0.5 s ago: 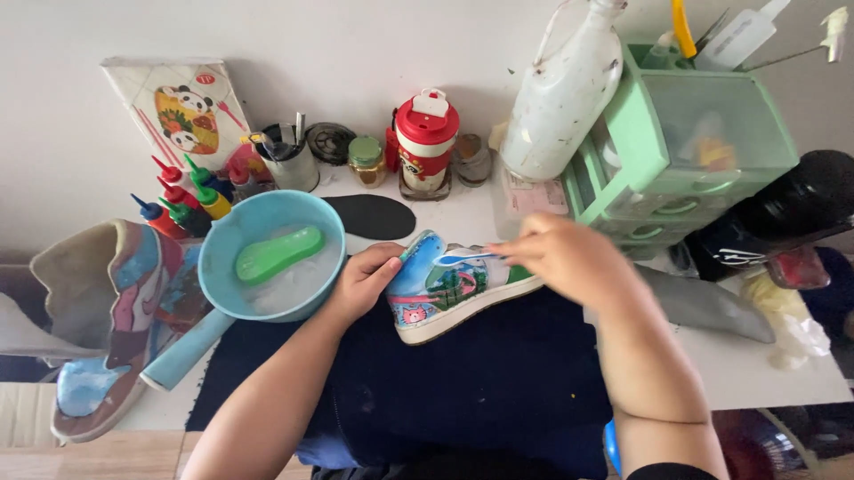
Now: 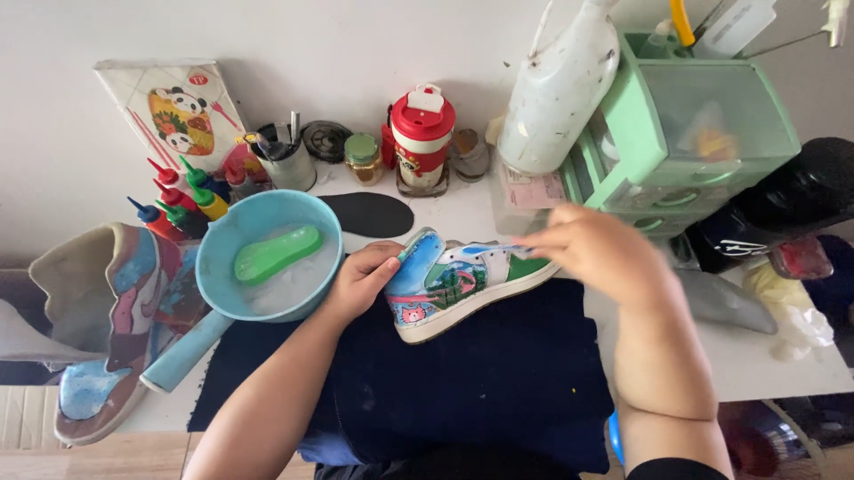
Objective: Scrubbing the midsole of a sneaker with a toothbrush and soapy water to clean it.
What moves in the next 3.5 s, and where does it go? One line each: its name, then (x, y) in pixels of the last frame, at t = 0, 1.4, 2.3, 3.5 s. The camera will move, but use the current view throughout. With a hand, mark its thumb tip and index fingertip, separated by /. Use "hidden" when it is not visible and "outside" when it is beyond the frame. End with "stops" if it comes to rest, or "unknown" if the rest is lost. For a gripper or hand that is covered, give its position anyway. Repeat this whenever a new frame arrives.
blue and white toothbrush: (496, 248) (442, 256) (459, 261) (441, 256)
right hand: (531, 253)/(522, 248) (485, 262)/(471, 262) (503, 270)/(489, 271) (500, 260)/(470, 246)

